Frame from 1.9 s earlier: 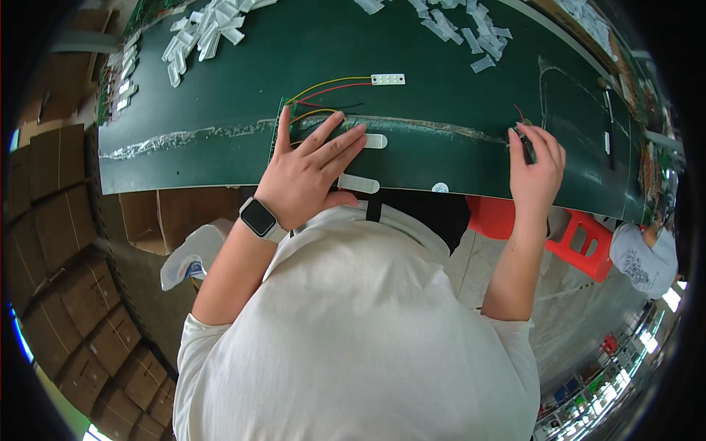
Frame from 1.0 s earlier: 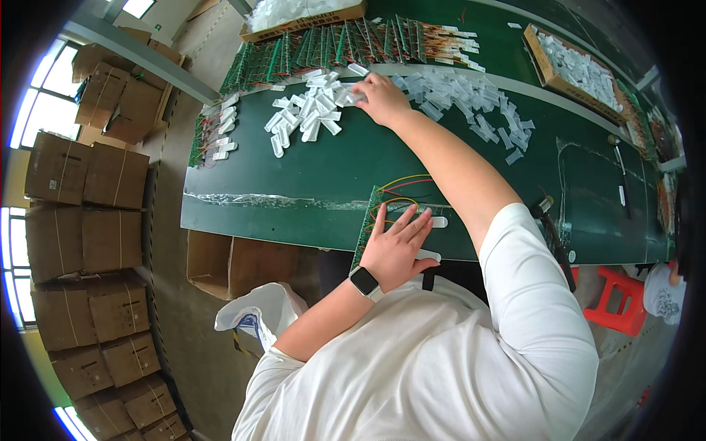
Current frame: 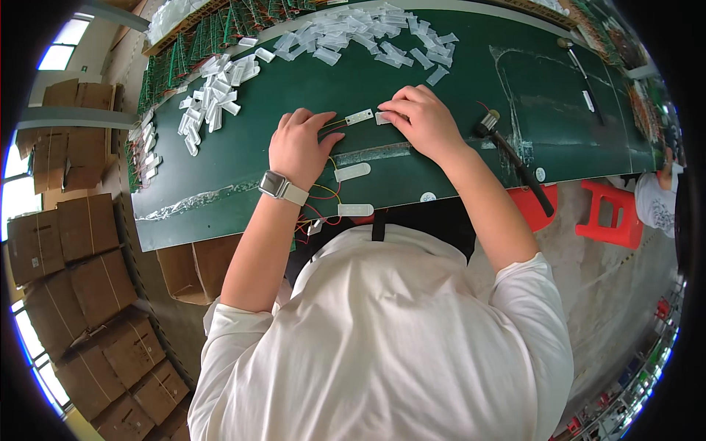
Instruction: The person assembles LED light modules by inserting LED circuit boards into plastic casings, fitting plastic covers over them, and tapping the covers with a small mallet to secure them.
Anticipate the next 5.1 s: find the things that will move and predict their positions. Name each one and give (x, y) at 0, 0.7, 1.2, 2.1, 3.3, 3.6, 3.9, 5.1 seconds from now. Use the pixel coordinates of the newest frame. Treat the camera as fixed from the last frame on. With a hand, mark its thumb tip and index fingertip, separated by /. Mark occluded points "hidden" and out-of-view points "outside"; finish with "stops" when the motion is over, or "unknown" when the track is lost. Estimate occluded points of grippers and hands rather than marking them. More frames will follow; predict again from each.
white plastic casing: (385, 117) (362, 111) (363, 111) (361, 112) (362, 109) (361, 110) (360, 111) (367, 110)
left hand: (333, 135)/(331, 112) (332, 122)/(330, 120) (338, 118)/(335, 116) (345, 122)/(344, 107) (355, 125)/(347, 104) (351, 129)/(344, 105) (350, 131)/(345, 104) (358, 131)/(351, 103)
right hand: (385, 118)/(385, 108) (369, 120)/(349, 94) (374, 117)/(360, 112) (373, 114)/(356, 112) (372, 115)/(355, 113) (373, 114)/(356, 113) (373, 116)/(355, 114) (408, 68)/(409, 64)

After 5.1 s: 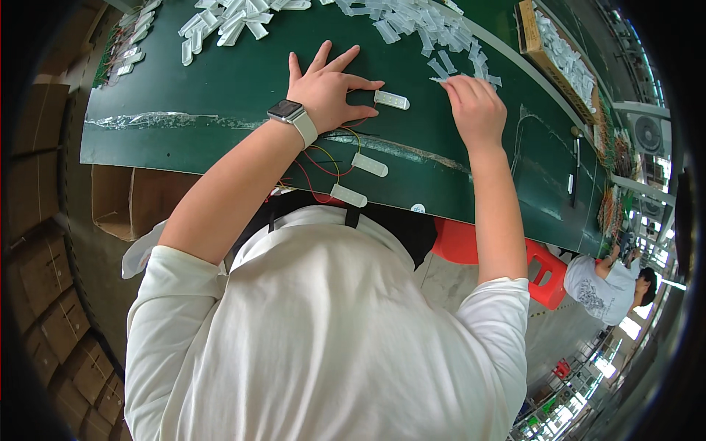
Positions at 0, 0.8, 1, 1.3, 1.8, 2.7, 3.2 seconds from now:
small mallet with black handle: (500, 202) (500, 202) (500, 202) (500, 202) (500, 202) (502, 194) (418, 128)
translucent plastic cover: (439, 80) (422, 110) (424, 106) (390, 100) stops
right hand: (446, 84)/(451, 81) (432, 115)/(431, 106) (420, 117)/(423, 99) (389, 108)/(394, 93) (386, 108)/(390, 93) (499, 216)/(505, 215) (425, 161)/(422, 154)

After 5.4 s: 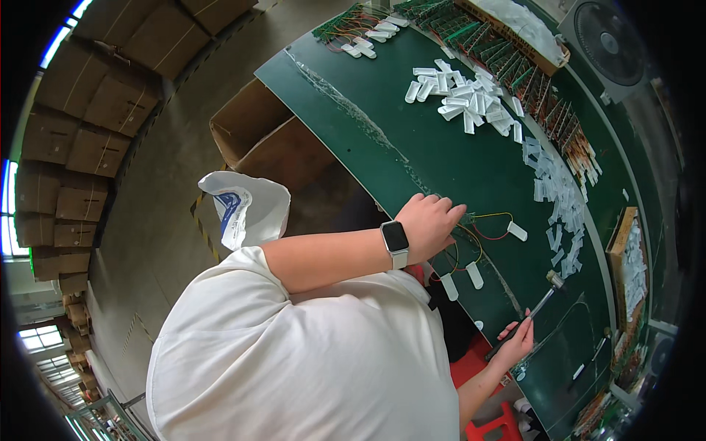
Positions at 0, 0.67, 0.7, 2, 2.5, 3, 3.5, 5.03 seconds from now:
small mallet with black handle: (533, 311) (532, 306) (533, 306) (535, 300) (540, 309) (532, 303) (530, 302) (549, 319)
green circuit board with wired LED modules: hidden (381, 134) (369, 114) (331, 17) (351, 23) stops
white plastic casing: (517, 230) (415, 187) (413, 172) hidden hidden hidden hidden hidden
translucent plastic cover: (517, 230) (415, 187) (413, 172) hidden hidden hidden hidden hidden
green circuit board with wired LED modules: hidden hidden hidden hidden hidden hidden (553, 104) (564, 208)
left hand: (449, 240)/(468, 206) (399, 120)/(399, 105) (392, 102)/(392, 90) (342, 41)/(344, 34) (504, 87)/(505, 84) (535, 99)/(527, 87) (539, 112)/(533, 95) (525, 182)/(534, 166)
right hand: (530, 319)/(528, 308) (524, 316)/(522, 304) (524, 316)/(522, 304) (518, 315)/(513, 305) (505, 309)/(508, 302) (502, 300)/(505, 295) (498, 298)/(503, 291) (512, 310)/(514, 302)

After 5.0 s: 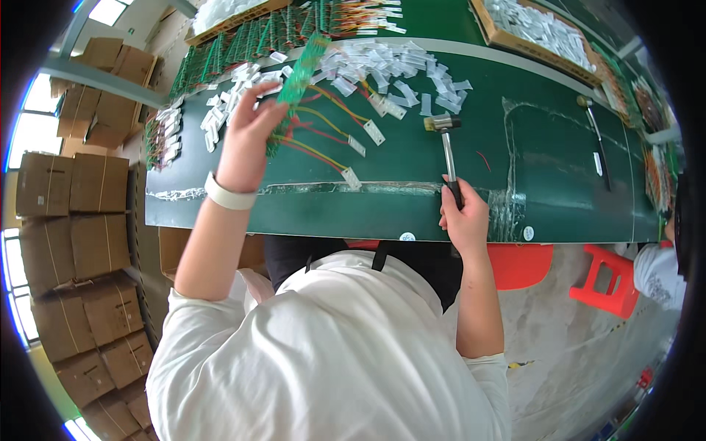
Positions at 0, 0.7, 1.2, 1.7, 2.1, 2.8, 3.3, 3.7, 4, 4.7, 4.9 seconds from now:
small mallet with black handle: (450, 165) (507, 159) (519, 155) (513, 158) (505, 152) (499, 151) (490, 168) stops
green circuit board with wired LED modules: (296, 88) (243, 155) stops
handful of white plastic casings: (218, 116) (218, 116) (218, 116) (230, 108) (213, 118) (392, 117) (368, 114) stops
white plastic casing: hidden hidden hidden hidden (220, 133) (205, 151) (199, 156) (227, 122) (220, 123) stops
white plastic casing: hidden hidden hidden hidden hidden (417, 131) (417, 131) (432, 133) (423, 126) (352, 160) (345, 162)
white plastic casing: hidden hidden hidden hidden hidden (425, 128) (425, 128) (436, 137) (423, 135) stops
left hand: (281, 109)/(280, 89) (258, 154)/(248, 144) (242, 122)/(211, 109) (243, 113)/(230, 102) (216, 112)/(211, 110) (391, 121)/(397, 102) (209, 145)/(195, 134) (223, 111)/(208, 103) (302, 172)/(297, 161) (311, 161)/(307, 159) (316, 164)/(311, 162)
right hand: (442, 188)/(441, 179) (511, 184)/(519, 171) (524, 176)/(535, 168) (517, 180)/(526, 165) (510, 177)/(518, 163) (504, 174)/(513, 161) (486, 160)/(492, 140) (430, 142)/(430, 121) (419, 135)/(418, 112) (354, 171)/(352, 148) (349, 169)/(344, 141)

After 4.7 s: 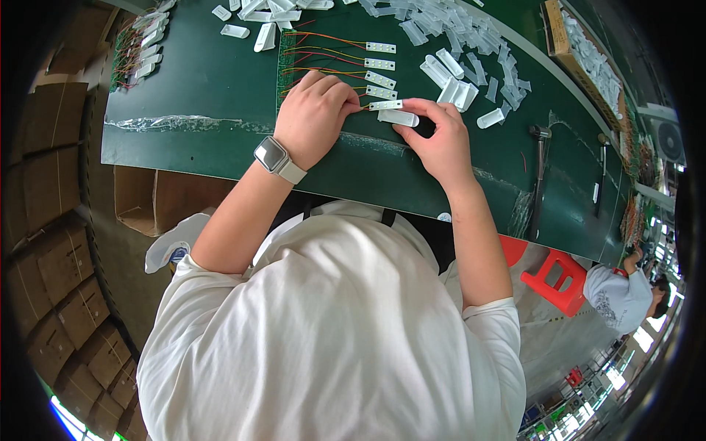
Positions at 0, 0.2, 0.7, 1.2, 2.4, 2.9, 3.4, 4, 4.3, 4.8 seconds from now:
green circuit board with wired LED modules: (285, 75) (285, 75) (285, 75) (285, 75) (298, 69) (297, 69) stops
left hand: (352, 105)/(348, 101) (356, 109)/(352, 105) (359, 112)/(356, 109) (362, 122)/(356, 118) (365, 117)/(376, 97) (369, 126)/(379, 99) (369, 127)/(381, 99) (370, 126)/(371, 99) (374, 125)/(378, 101) (371, 125)/(381, 100)
right hand: (396, 129)/(403, 103) (393, 125)/(399, 94) (398, 128)/(389, 116) stops

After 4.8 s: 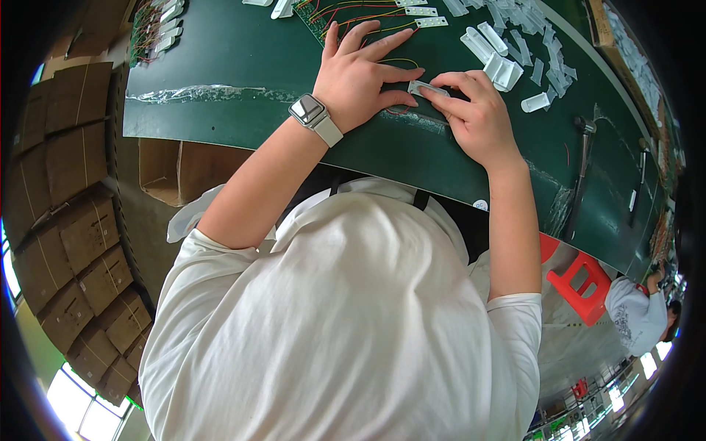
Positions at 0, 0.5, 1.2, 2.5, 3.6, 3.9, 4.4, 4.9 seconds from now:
translucent plastic cover: hidden hidden hidden (552, 77) (433, 90) (434, 91) (432, 91) (424, 89)
right hand: (444, 103)/(421, 90) (443, 102)/(422, 88) (437, 96)/(426, 85) (544, 79)/(545, 67) (429, 96)/(437, 83) (426, 98)/(434, 85) (426, 98)/(431, 84) (514, 114)/(534, 96)

